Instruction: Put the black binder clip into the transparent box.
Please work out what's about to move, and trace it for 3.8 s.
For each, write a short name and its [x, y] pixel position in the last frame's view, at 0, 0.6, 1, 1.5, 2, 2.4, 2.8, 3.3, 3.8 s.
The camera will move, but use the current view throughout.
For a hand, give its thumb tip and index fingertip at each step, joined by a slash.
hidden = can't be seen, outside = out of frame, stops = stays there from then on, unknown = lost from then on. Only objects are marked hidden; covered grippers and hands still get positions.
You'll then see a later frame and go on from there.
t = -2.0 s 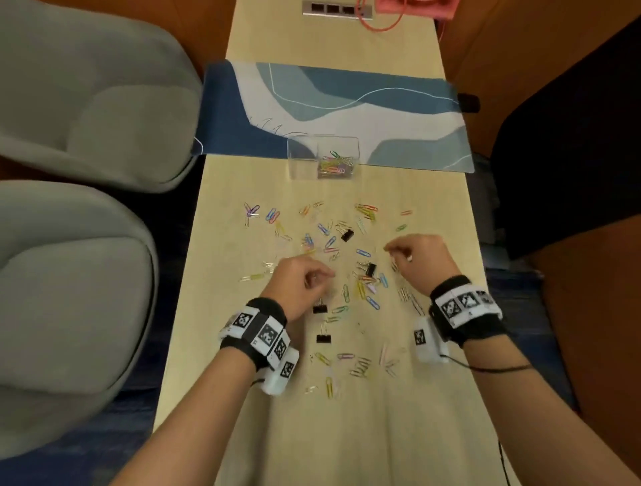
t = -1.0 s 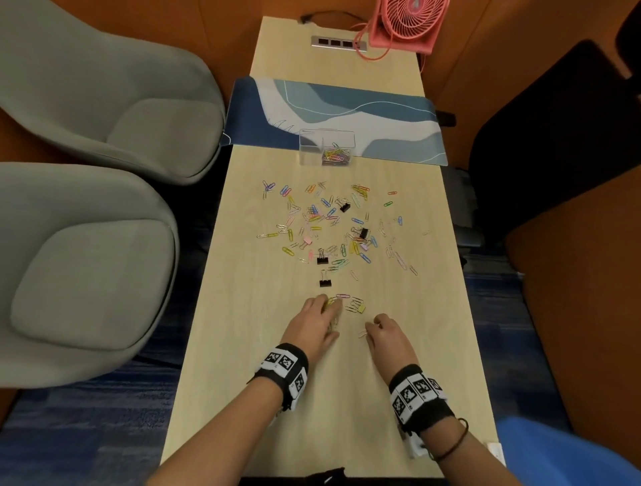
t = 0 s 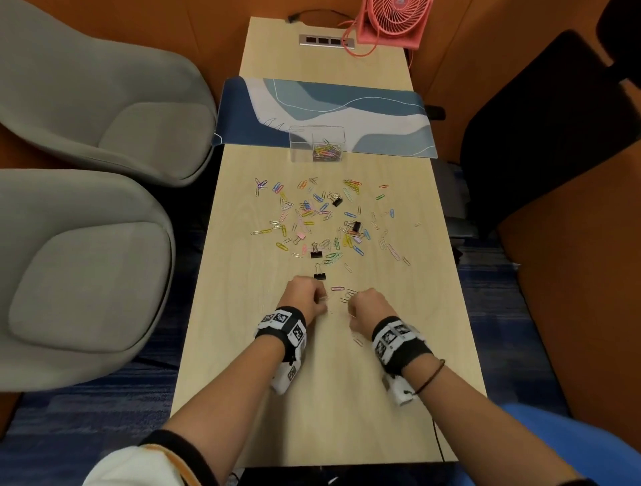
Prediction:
black binder clip: [317, 253] [317, 253] [317, 253] [317, 253] [317, 253] [317, 253] [317, 255] [301, 257] [355, 254]
black binder clip: [319, 276] [319, 276] [319, 276] [319, 276] [319, 276] [319, 276] [319, 276] [322, 278] [398, 291]
pink and silver paper clips: hidden [384, 219] [364, 127] [356, 111] [330, 132] hidden hidden hidden hidden
few pale paper clips: hidden [288, 204] [301, 119] [330, 133] hidden hidden hidden hidden hidden
left hand: [322, 303]/[324, 301] [288, 210]/[285, 204] [302, 122]/[301, 117] [328, 135]/[332, 130] [316, 129]/[318, 125] [314, 209]/[318, 206] [318, 254]/[322, 246] [301, 258]/[306, 257] [357, 256]/[362, 250]
right hand: [359, 315]/[354, 316] [381, 224]/[384, 220] [361, 136]/[364, 134] [355, 114]/[356, 112] [331, 130]/[329, 130] [346, 166]/[344, 169] [327, 272]/[331, 268] [320, 282]/[320, 277] [394, 295]/[396, 286]

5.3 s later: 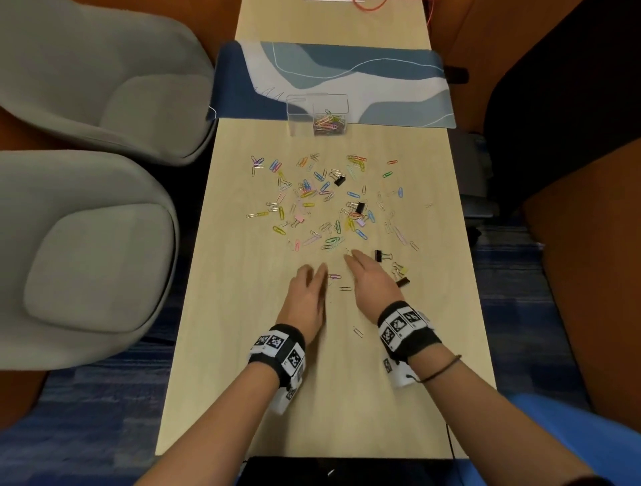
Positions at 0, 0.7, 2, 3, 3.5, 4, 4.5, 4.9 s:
few silver paper clips: hidden hidden hidden hidden hidden [352, 112] [343, 84] [337, 94]
left hand: [319, 296]/[323, 267] [318, 314]/[322, 307] [324, 292]/[323, 290] [321, 324]/[326, 310] [328, 320]/[320, 311] [308, 172]/[309, 167] [325, 90]/[326, 89] [323, 92]/[327, 88]
right hand: [363, 282]/[349, 255] [366, 348]/[356, 323] [364, 303]/[359, 302] [359, 313]/[348, 321] [364, 284]/[355, 284] [357, 104]/[359, 98] [349, 78]/[344, 75] [342, 88]/[337, 86]

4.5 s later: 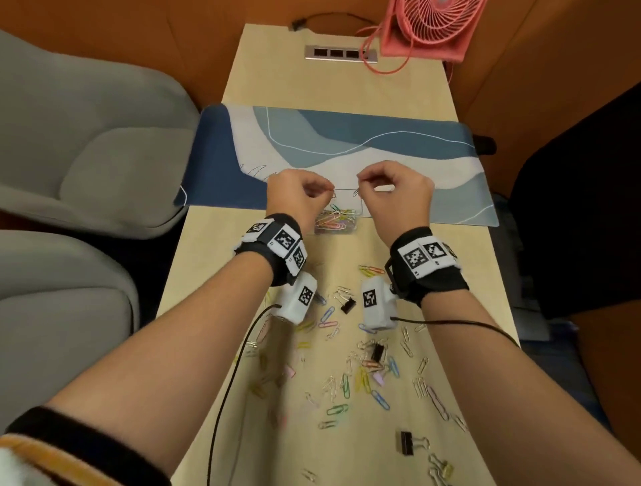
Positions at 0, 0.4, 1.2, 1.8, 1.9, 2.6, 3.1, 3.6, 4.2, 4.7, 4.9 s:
bunch of green paper clips: [335, 412] [335, 412] [335, 412] [335, 412] [335, 412] [353, 457] [337, 452] [364, 459] [362, 458] [369, 393] [395, 289]
left hand: [331, 190]/[333, 188] [329, 193]/[334, 188] [285, 422]/[306, 393] outside/[309, 479] outside/[301, 469] outside/[302, 428] [289, 469]/[303, 454] [308, 477]/[310, 462] [310, 450]/[311, 441] [299, 350]/[301, 348] [308, 242]/[307, 240]
right hand: [366, 181]/[360, 178] [355, 187]/[348, 184] [357, 412]/[321, 379] outside outside [358, 478]/[387, 440] outside [364, 468]/[366, 452] [369, 476]/[369, 451] [377, 404]/[373, 385] [403, 305]/[397, 287]

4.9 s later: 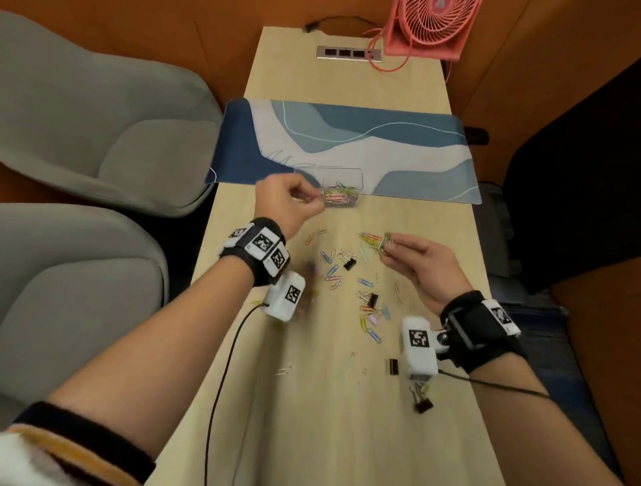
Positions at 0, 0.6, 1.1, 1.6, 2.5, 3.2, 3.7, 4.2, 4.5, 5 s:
bunch of green paper clips: [386, 240] [370, 165] [342, 176] hidden hidden hidden hidden hidden hidden hidden
bunch of yellow paper clips: hidden hidden hidden hidden [297, 368] [297, 362] [297, 358] [295, 361] [299, 356] [310, 214]
bunch of silver and white paper clips: hidden hidden hidden hidden hidden hidden hidden hidden [355, 370] [393, 221]
left hand: [319, 202]/[318, 200] [342, 174]/[346, 171] [318, 180]/[321, 173] [258, 268]/[271, 259] [273, 388]/[291, 362] [306, 375]/[311, 358] [295, 366]/[303, 358] [299, 361]/[298, 353] [302, 350]/[302, 343] [313, 207]/[311, 200]
right hand: [390, 248]/[387, 238] [370, 170]/[374, 166] [347, 178]/[342, 172] [332, 242]/[313, 240] [354, 329]/[338, 323] [341, 379]/[353, 336] [354, 361]/[348, 360] [345, 356]/[346, 359] [350, 357]/[354, 358] [393, 205]/[393, 204]

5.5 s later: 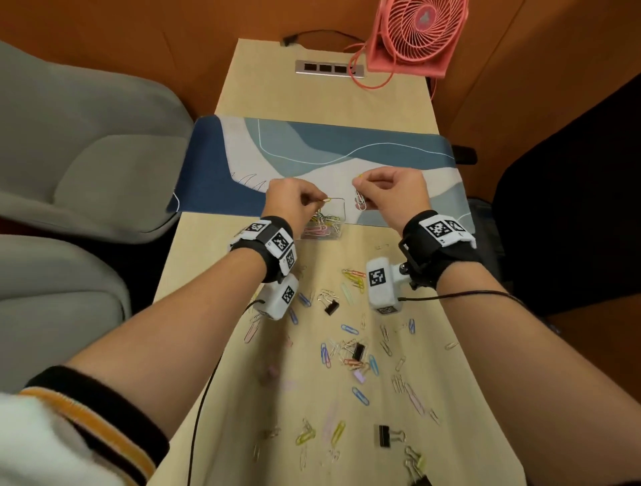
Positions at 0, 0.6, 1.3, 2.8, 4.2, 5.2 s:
bunch of yellow paper clips: [324, 203] [315, 217] [315, 217] hidden hidden hidden
bunch of silver and white paper clips: [361, 199] [317, 206] hidden hidden hidden hidden
few mixed-color paper clips: hidden hidden hidden [322, 455] [316, 421] [347, 192]
left hand: [322, 204]/[325, 199] [315, 214]/[313, 205] [241, 344]/[276, 315] [279, 465]/[291, 435] [272, 424]/[276, 419] [323, 205]/[330, 201]
right hand: [356, 181]/[358, 185] [320, 205]/[320, 206] [329, 353]/[312, 345] [320, 477]/[331, 414] [321, 433]/[322, 429] [349, 191]/[349, 190]

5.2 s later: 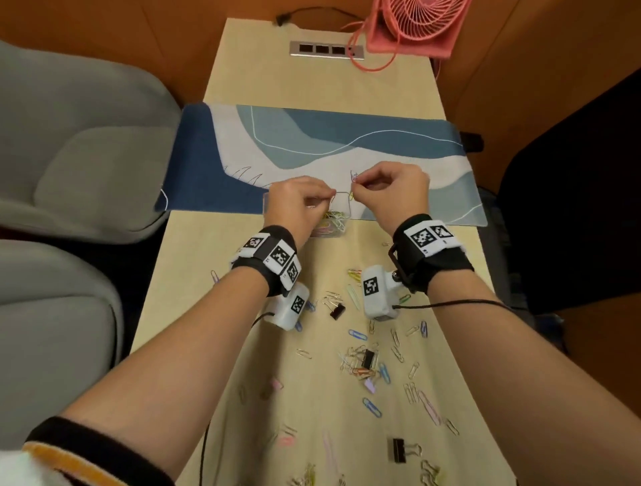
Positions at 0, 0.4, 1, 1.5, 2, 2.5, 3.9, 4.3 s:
few mixed-color paper clips: [353, 185] [333, 197] hidden hidden hidden hidden hidden hidden
small bunch of yellow and silver paper clips: [309, 475] [309, 475] [309, 475] [309, 475] [309, 475] [309, 472] [350, 470] [353, 469]
left hand: [326, 201]/[334, 195] [306, 204]/[320, 189] [237, 322]/[259, 319] [215, 466]/[239, 417] outside/[234, 469] [267, 477]/[295, 430] [273, 463]/[272, 462] [272, 444]/[266, 441]
right hand: [356, 185]/[356, 184] [336, 195]/[333, 195] [343, 245]/[320, 241] [327, 425]/[297, 397] outside/[348, 456] outside/[323, 444] [341, 472]/[344, 471] [342, 470]/[347, 465]

